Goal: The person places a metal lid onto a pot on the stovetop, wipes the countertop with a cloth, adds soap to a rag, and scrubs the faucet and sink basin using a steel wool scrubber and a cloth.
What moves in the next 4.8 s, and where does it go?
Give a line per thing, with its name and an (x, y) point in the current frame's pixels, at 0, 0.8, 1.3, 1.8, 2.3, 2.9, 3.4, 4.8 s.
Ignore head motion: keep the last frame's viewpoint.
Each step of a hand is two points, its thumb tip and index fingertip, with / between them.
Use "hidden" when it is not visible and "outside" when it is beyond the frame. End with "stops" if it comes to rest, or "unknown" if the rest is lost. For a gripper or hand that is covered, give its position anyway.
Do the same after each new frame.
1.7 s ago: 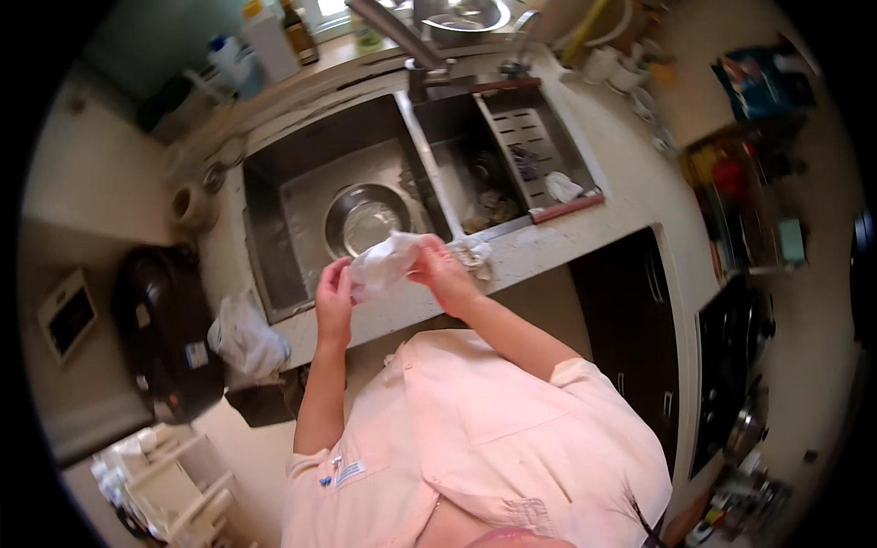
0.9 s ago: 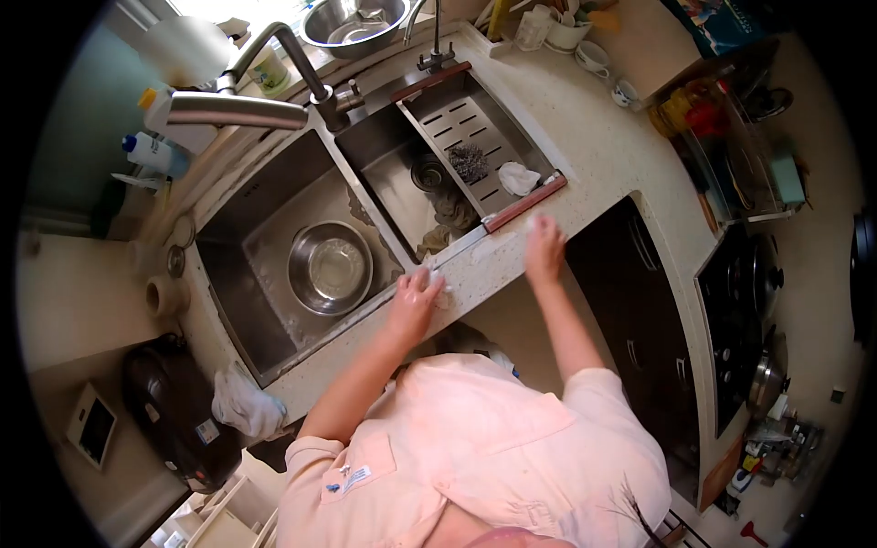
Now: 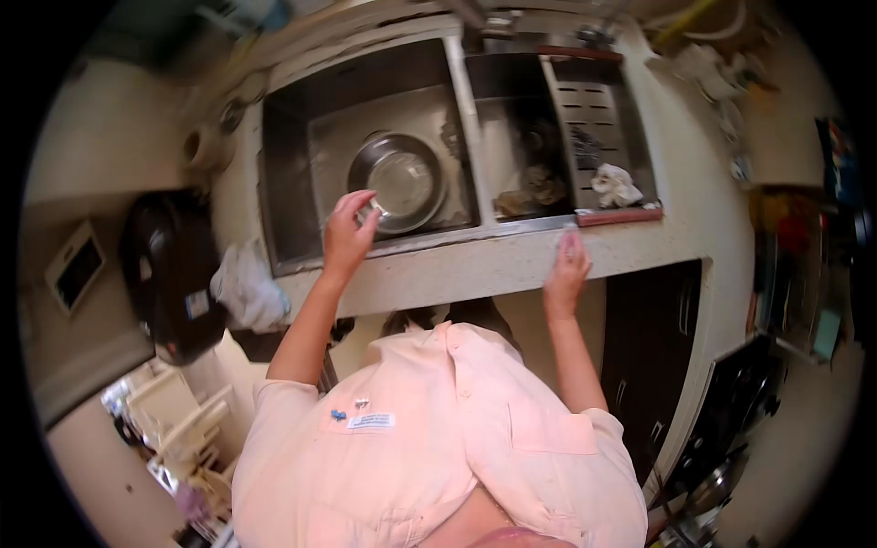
white paper wipe: (567, 240) (373, 216) (338, 240) (461, 190) (607, 147) stops
white towel with blue trim: (249, 289) (241, 281) (231, 286) (226, 288) (276, 260) (363, 257) (384, 263) (387, 251)
grayish rag with orange trim: hidden (222, 277) (222, 277) (222, 277) (237, 277) (271, 282) (263, 170) (275, 276)
left hand: (378, 212)/(372, 195) (250, 296)/(231, 283) (235, 308)/(220, 295) (223, 302)/(210, 290) (245, 313)/(221, 294) (262, 310)/(235, 292) (255, 197)/(242, 179) (270, 295)/(245, 282)
right hand: (560, 257)/(562, 232) (311, 264)/(298, 251) (285, 287)/(268, 283) (425, 251)/(420, 225) (275, 239)/(273, 235) (370, 233)/(354, 219) (395, 240)/(377, 225) (406, 224)/(388, 213)

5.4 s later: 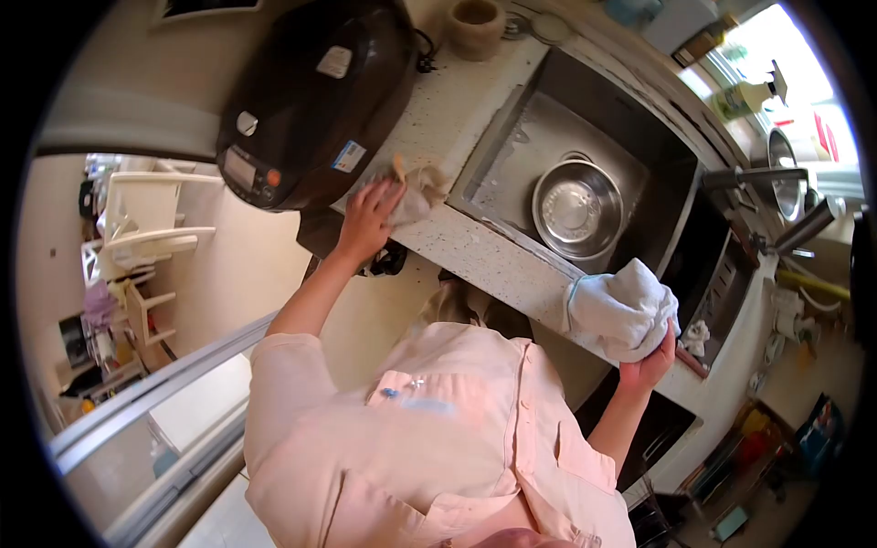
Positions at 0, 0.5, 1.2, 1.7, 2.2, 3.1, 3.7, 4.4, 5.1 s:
white towel with blue trim: (622, 311) (676, 375) (713, 407) (718, 431) (674, 483) (687, 361) (684, 348) (673, 351) (631, 314)
grayish rag with orange trim: (407, 193) (572, 294) (671, 358) (678, 381) (691, 399) (708, 403) (753, 339) (739, 357) (751, 250)
left hand: (405, 217)/(409, 187) (531, 309)/(563, 296) (649, 379)/(674, 369) (659, 387)/(680, 386) (669, 403)/(693, 401) (676, 333)/(678, 317) (675, 329)/(676, 319) (653, 338)/(662, 323) (599, 297)/(610, 281)
right hand: (671, 323)/(663, 298) (684, 391)/(693, 380) (723, 410)/(722, 402) (724, 460)/(721, 448) (680, 506)/(677, 497) (702, 403)/(708, 403) (735, 344)/(746, 337) (725, 360)/(734, 351) (752, 250)/(758, 243)

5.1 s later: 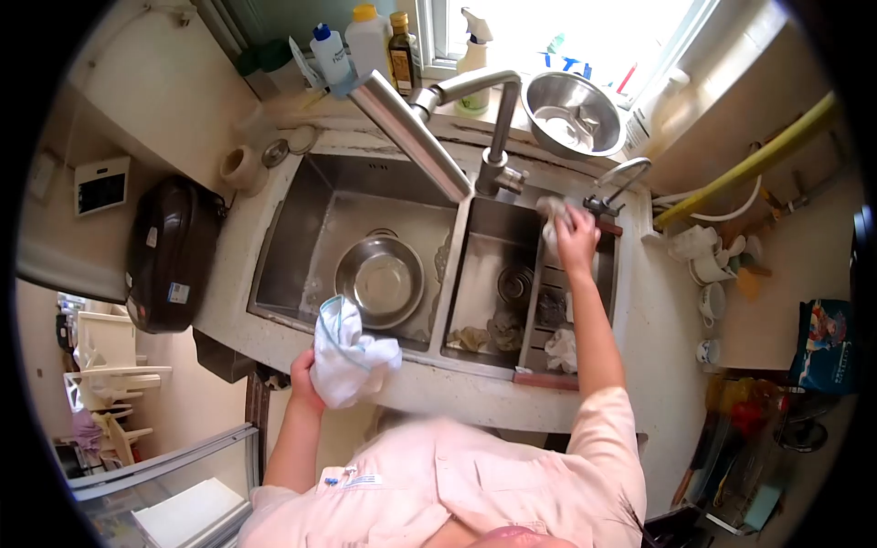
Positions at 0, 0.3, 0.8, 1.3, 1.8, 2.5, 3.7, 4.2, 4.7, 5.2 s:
white towel with blue trim: (351, 356) (307, 361) (317, 353) (294, 346) (229, 319) (224, 306) stops
grayish rag with orange trim: (556, 219) (539, 175) (530, 220) (491, 229) (489, 247) (445, 278) (404, 313) (405, 311) (405, 309) (398, 307)
steel wool scrubber: (551, 307) (551, 307) (551, 307) (551, 307) (551, 307) (551, 307) (510, 199) stops
left hand: (313, 349)/(336, 333) (273, 353)/(294, 341) (284, 344)/(301, 330) (264, 337)/(279, 321) (221, 323)/(212, 301) (449, 262)/(451, 246) (401, 298)/(404, 281) unknown
right hand: (559, 219)/(568, 206) (527, 186)/(534, 173) (507, 213)/(508, 202) (495, 199)/(499, 189) (498, 224)/(500, 222) (473, 259)/(465, 253) (495, 206)/(502, 195) (501, 204)/(505, 196) stops

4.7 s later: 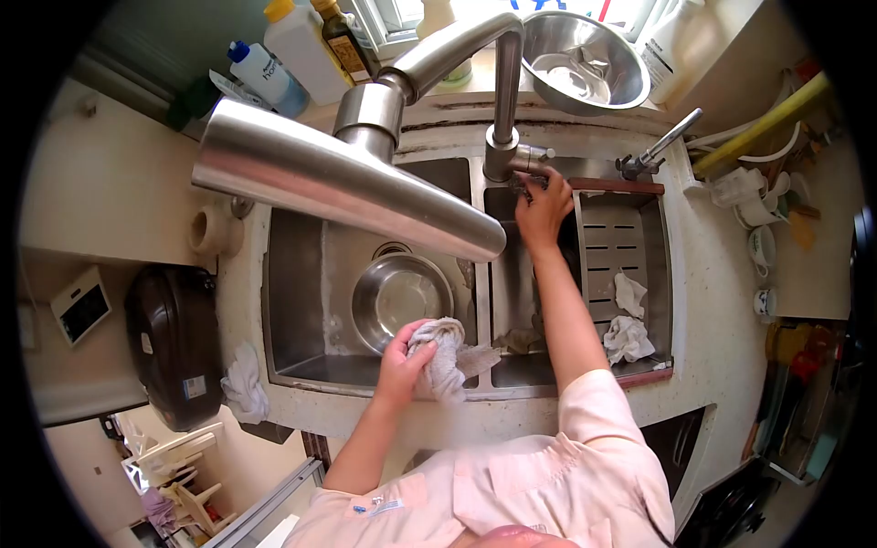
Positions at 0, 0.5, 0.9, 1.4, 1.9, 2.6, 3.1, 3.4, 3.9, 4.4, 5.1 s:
grayish rag with orange trim: (441, 358) (432, 358) (417, 356) (426, 360) (419, 353) (398, 366) (385, 375) (386, 374) (406, 372) (429, 368) (448, 370)
steel wool scrubber: (532, 181) (532, 182) (534, 177) (554, 153) (548, 180) (539, 188) (539, 195) (544, 176) (539, 170) (538, 178) (563, 160)
left hand: (433, 345)/(433, 323) (428, 350)/(424, 326) (408, 346)/(405, 322) (419, 352)/(416, 329) (411, 342)/(407, 318) (390, 357)/(387, 333) (374, 367)/(371, 342) (377, 369)/(374, 345) unknown
right hand: (528, 189)/(529, 176) (527, 197)/(527, 179) (533, 183)/(531, 170) (550, 157)/(554, 144) (542, 179)/(550, 170) (542, 174)/(548, 180) (555, 175)/(556, 179) (539, 167)/(553, 167) (540, 166)/(554, 165) (552, 168)/(561, 166) (556, 155)/(560, 148)

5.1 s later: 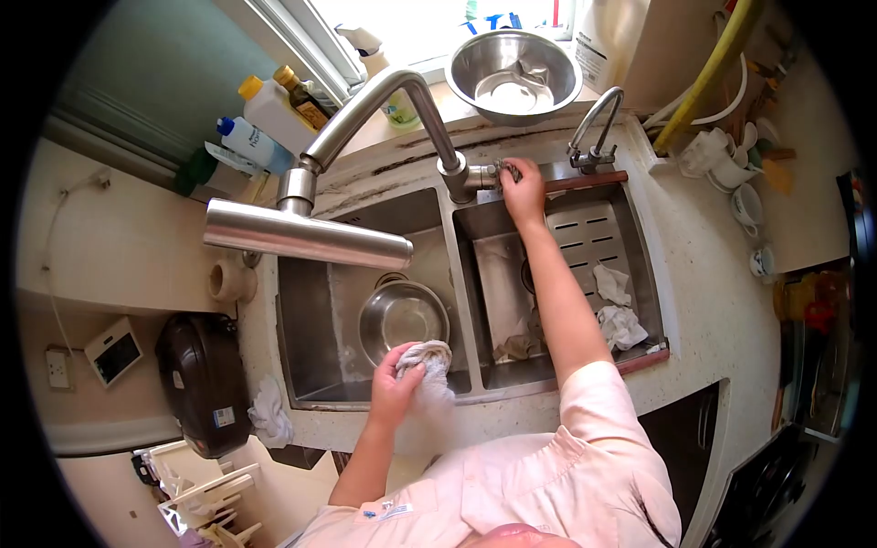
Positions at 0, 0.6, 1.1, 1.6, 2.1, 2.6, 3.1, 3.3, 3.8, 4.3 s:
grayish rag with orange trim: (429, 373) (432, 356) (421, 363) (410, 371) (423, 370) (424, 358) (420, 361) (417, 363) (422, 360) (433, 358)
steel wool scrubber: (510, 171) (499, 211) (479, 207) (509, 229) (487, 158) (498, 164) (476, 166) (473, 165) (474, 166) (500, 192)
left hand: (422, 368)/(419, 346) (425, 349)/(424, 328) unknown
right hand: (503, 169)/(507, 161) (497, 208)/(500, 200) (487, 180)/(483, 184) (511, 204)/(513, 208) (483, 172)/(478, 164) (487, 169)/(487, 163) (481, 181)/(478, 172) (479, 183)/(477, 171) (480, 185)/(480, 168) (489, 162)/(500, 163)

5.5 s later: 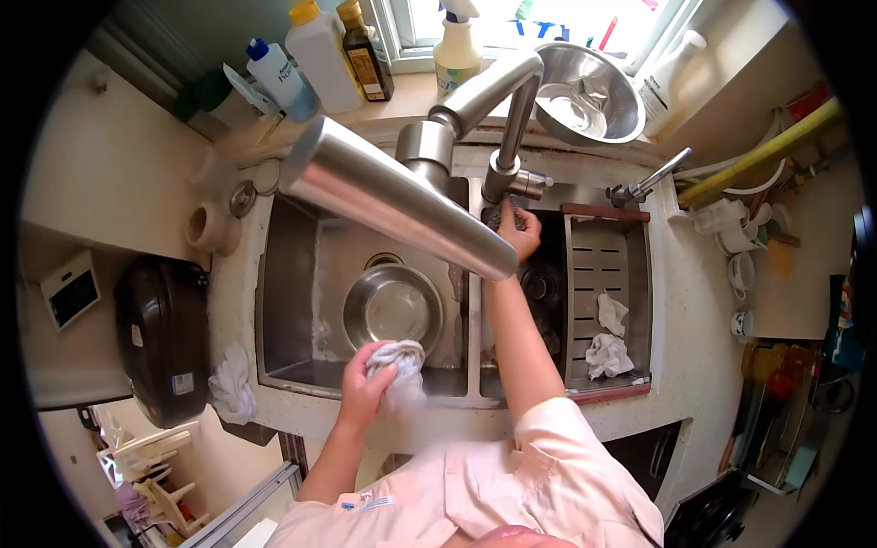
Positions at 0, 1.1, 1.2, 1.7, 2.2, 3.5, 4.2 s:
grayish rag with orange trim: (400, 374) (396, 396) (398, 395) (387, 395) (392, 383) (570, 321) (587, 281)
steel wool scrubber: (497, 215) (511, 216) (501, 215) (503, 207) (491, 218) (591, 257) (599, 222)
small gooseneck faucet: (659, 173) (659, 173) (659, 173) (659, 173) (659, 173) (648, 163) (631, 155)
left hand: (393, 367)/(391, 344) (385, 388)/(383, 362) (388, 386)/(385, 362) (373, 388)/(371, 364) (380, 371)/(380, 350) (592, 266)/(585, 272) (601, 229)/(595, 235)
right hand: (506, 198)/(513, 208) (537, 191)/(530, 202) (520, 193)/(519, 206) (515, 184)/(515, 202) (502, 202)/(503, 218) (641, 181)/(635, 191) (641, 192)/(635, 202)

